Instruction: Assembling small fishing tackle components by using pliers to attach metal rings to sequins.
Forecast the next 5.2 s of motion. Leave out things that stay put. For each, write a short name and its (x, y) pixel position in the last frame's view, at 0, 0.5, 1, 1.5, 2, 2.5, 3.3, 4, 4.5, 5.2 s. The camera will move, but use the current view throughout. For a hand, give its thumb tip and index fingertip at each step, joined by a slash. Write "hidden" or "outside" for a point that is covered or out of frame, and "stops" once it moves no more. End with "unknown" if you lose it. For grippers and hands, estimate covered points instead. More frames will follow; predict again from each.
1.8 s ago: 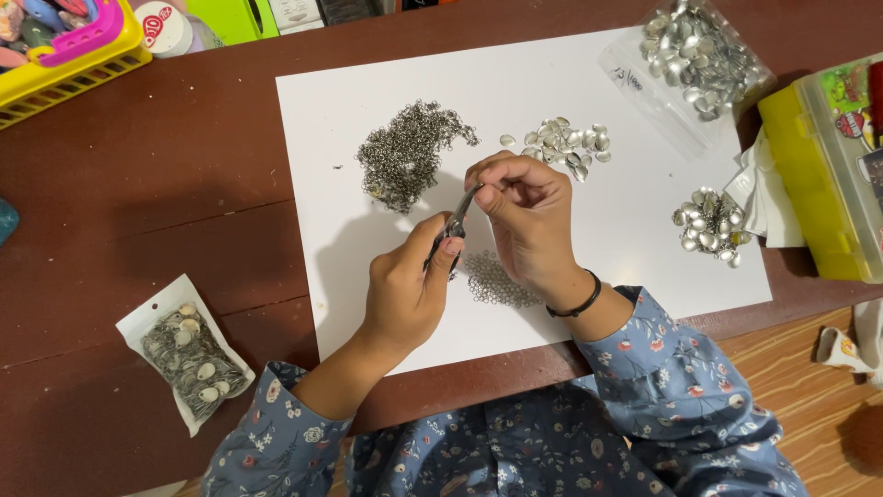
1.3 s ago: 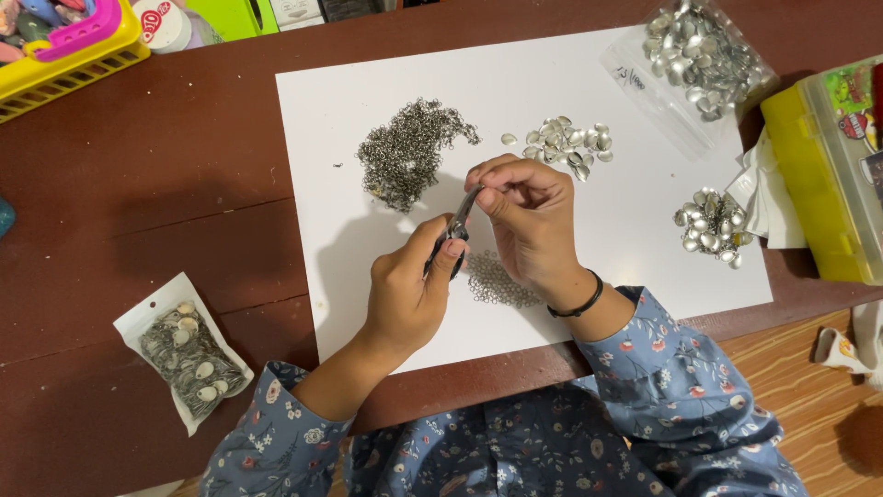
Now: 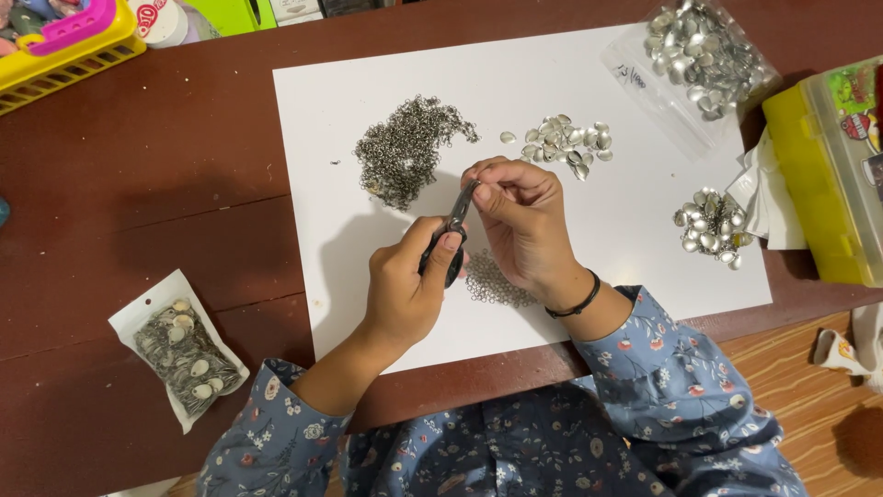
small dark metal ring piece: (476, 181) (471, 180) (472, 180) (475, 180) (473, 181) (467, 178) (460, 170) (467, 173) (467, 173) (474, 192)
silver oval sequin: hidden hidden hidden hidden hidden hidden hidden hidden (561, 131) (485, 200)
left hand: (449, 234)/(463, 239) (448, 234)/(461, 244) (447, 232)/(459, 256) (449, 235)/(461, 250) (448, 234)/(458, 254) (443, 233)/(453, 260) (440, 225)/(450, 256) (443, 227)/(452, 255) (445, 233)/(443, 256) (443, 247)/(452, 276)
right hand: (473, 187)/(479, 179) (470, 188)/(476, 177) (471, 189)/(477, 178) (475, 187)/(483, 176) (471, 190)/(482, 182) (469, 184)/(478, 167) (574, 168)/(581, 156) (584, 167)/(585, 158) (571, 126)/(564, 129) (486, 193)/(492, 205)

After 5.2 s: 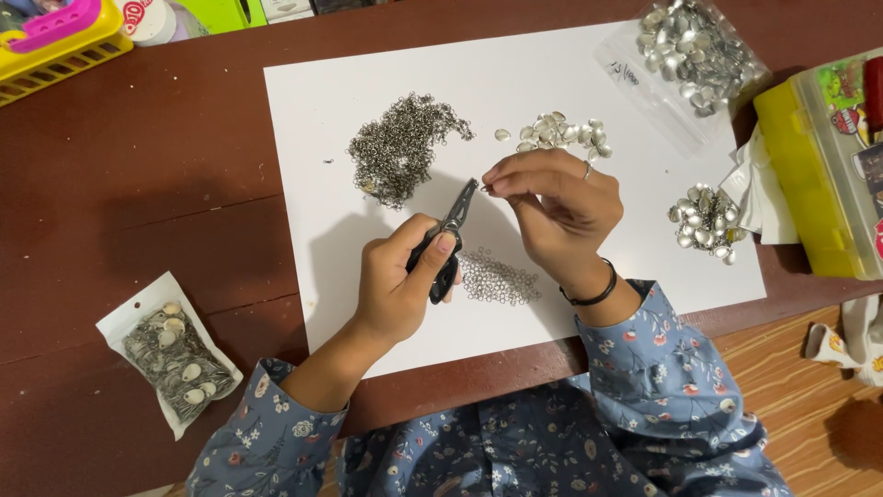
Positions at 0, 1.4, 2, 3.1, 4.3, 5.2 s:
black-handled pliers: (448, 228) (451, 232) (443, 222) (421, 225) (418, 226) (505, 186)
small dark metal ring piece: (476, 181) (489, 183) (486, 182) (470, 202) (466, 203) (523, 195)
silver oval sequin: (487, 188) (496, 185) (491, 178) (474, 201) (470, 200) (528, 195)
left hand: (445, 236)/(453, 266) (451, 236)/(453, 270) (436, 228)/(441, 240) (362, 259)/(386, 244) (369, 246)/(387, 226) (513, 207)/(483, 232)
right hand: (489, 181)/(495, 193) (493, 174)/(504, 175) (485, 171)/(491, 160) (470, 201)/(460, 195) (467, 201)/(457, 198) (526, 195)/(524, 188)

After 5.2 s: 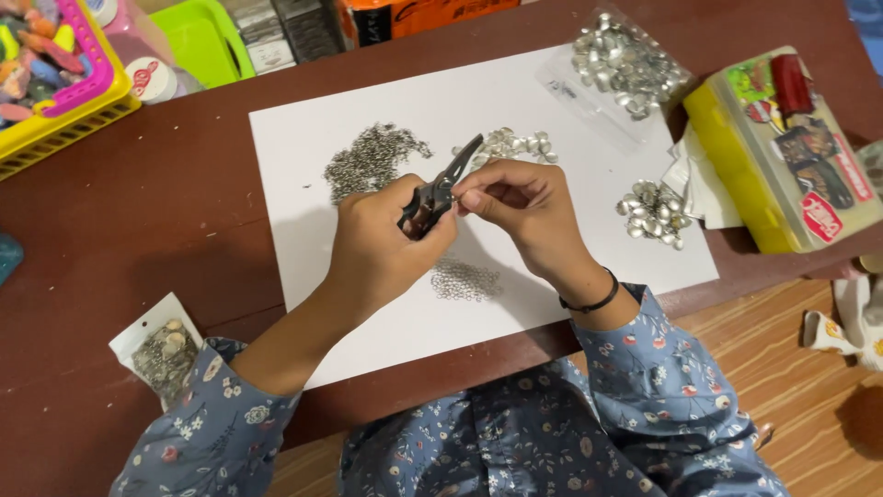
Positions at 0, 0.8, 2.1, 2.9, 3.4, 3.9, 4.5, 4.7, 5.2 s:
black-handled pliers: (437, 191) (651, 164) (367, 163) (402, 216) (399, 220) (398, 222) stops
small dark metal ring piece: hidden hidden hidden (420, 173) (423, 179) (423, 184) (424, 187) stops
left hand: (449, 208)/(423, 232) (655, 187)/(633, 186) (371, 183)/(363, 199) (399, 226)/(412, 218) (394, 230)/(405, 220) (394, 231)/(408, 225) (397, 232)/(411, 226) (395, 232)/(410, 228) (396, 234)/(407, 249)
right hand: (456, 196)/(454, 190) (688, 200)/(692, 177) (406, 174)/(401, 169) (424, 171)/(428, 165) (418, 184)/(426, 175) (420, 191)/(429, 181) (425, 194)/(434, 186) stops

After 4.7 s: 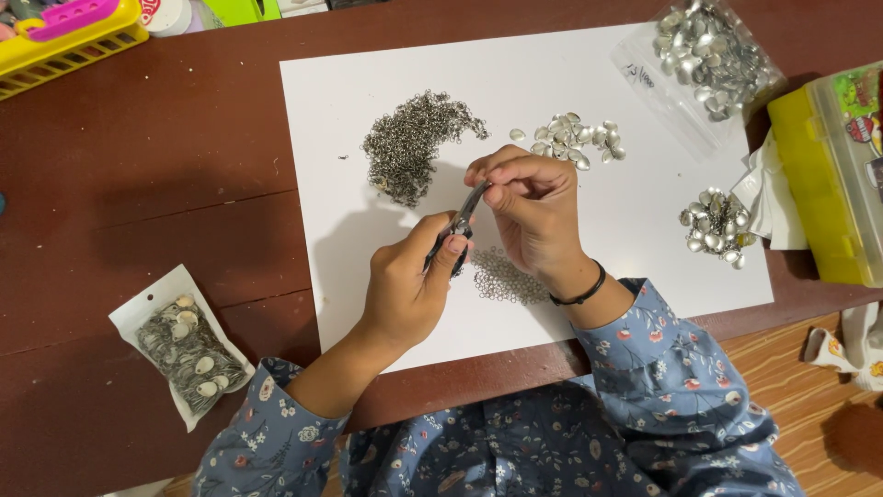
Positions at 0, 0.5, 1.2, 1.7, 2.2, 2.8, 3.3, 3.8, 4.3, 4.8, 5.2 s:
black-handled pliers: (458, 225) (458, 226) (454, 227) (452, 224) (452, 225) (453, 230) (459, 241) (462, 245) (465, 253) (456, 241) (452, 234)
small dark metal ring piece: (487, 181) (486, 187) (480, 183) (478, 180) (479, 179) (480, 184) (491, 196) (493, 201) (502, 212) (496, 199) (491, 199)
silver oval sequin: hidden hidden hidden hidden (575, 150) (504, 187) (501, 206) (505, 210) (512, 218) (502, 195) (496, 193)
left hand: (455, 233)/(469, 228) (454, 235)/(461, 251) (449, 235)/(459, 265) (448, 235)/(459, 259) (450, 232)/(461, 258) (448, 238)/(458, 267) (457, 248)/(464, 279) (460, 250)/(465, 284) (466, 261)/(465, 295) (452, 249)/(450, 281) (444, 239)/(450, 257)
right hand: (485, 189)/(494, 179) (485, 189)/(497, 180) (499, 169)/(516, 149) (589, 170)/(605, 149) (581, 163)/(583, 146) (504, 182)/(511, 194) (507, 192)/(512, 215) (513, 191)/(516, 220) (518, 197)/(522, 223) (499, 188)/(505, 186) (490, 189)/(499, 179)

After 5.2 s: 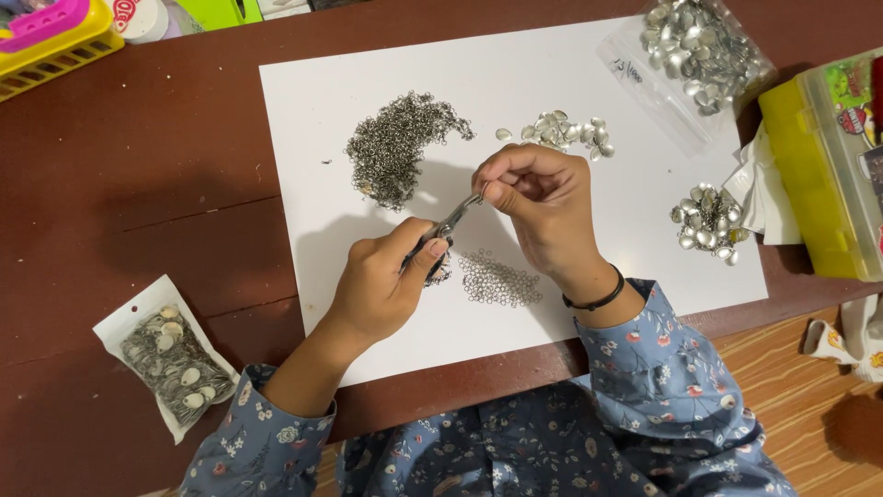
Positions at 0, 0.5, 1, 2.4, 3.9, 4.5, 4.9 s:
black-handled pliers: (440, 231) (436, 228) (417, 226) (412, 224) (416, 229) (417, 220) (445, 186)
silver oval sequin: (484, 189) (492, 196) (472, 197) (467, 199) (466, 200) (475, 190) (482, 186)
left hand: (432, 236)/(439, 254) (395, 238)/(419, 226) (384, 251)/(391, 248) (361, 251)/(382, 233) (385, 231)/(389, 214) (367, 251)/(396, 218) (467, 201)/(446, 211)
right hand: (478, 185)/(487, 175) (480, 188)/(487, 179) (463, 197)/(463, 194) (463, 199)/(453, 196) (462, 190)/(453, 192) (472, 181)/(462, 186) (481, 179)/(475, 178)

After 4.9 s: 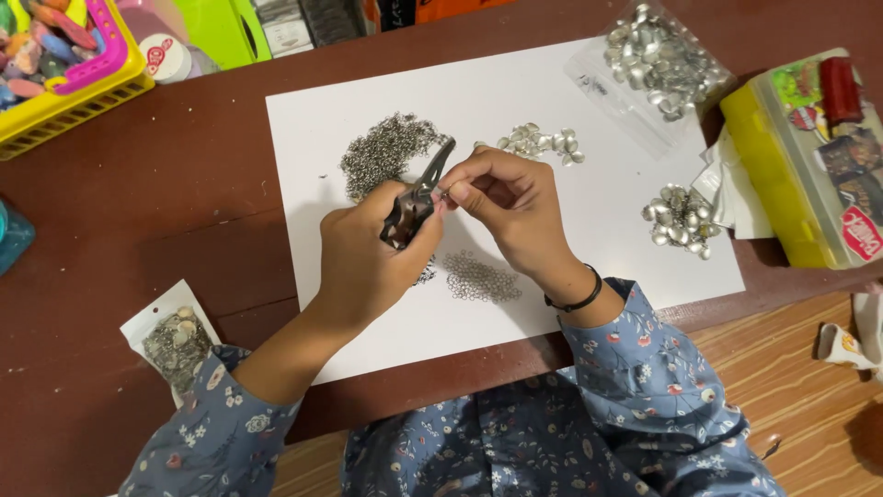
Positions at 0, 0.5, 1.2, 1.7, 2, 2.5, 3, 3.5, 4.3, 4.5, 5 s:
black-handled pliers: (418, 195) (609, 182) (693, 172) (460, 120) (379, 155) (384, 147) (371, 134) (398, 138) (432, 205) (425, 203) (420, 207)
small dark metal ring piece: (444, 193) (623, 190) hidden hidden hidden hidden hidden hidden hidden hidden hidden
silver oval sequin: (448, 192) (622, 190) hidden hidden hidden hidden hidden hidden hidden hidden hidden
small dark metal ring piece: hidden hidden hidden hidden hidden hidden (400, 152) (429, 158) (452, 159) (446, 161) (438, 163)
left hand: (439, 207)/(421, 217) (616, 198)/(596, 200) (690, 193)/(664, 198) (464, 147)/(443, 148) (394, 175)/(374, 170) (383, 169)/(374, 178) (392, 155)/(387, 179) (417, 160)/(418, 176) (431, 216)/(439, 205) (424, 213)/(432, 201) (417, 214)/(429, 212)
right hand: (447, 185)/(442, 185) (621, 184)/(622, 179) (718, 202)/(724, 192) (573, 198)/(575, 179) (445, 187)/(442, 166) (422, 168)/(414, 159) (405, 159)/(394, 139) (430, 155)/(426, 146) (452, 163)/(453, 157) (446, 163)/(447, 157) (440, 168)/(442, 159)

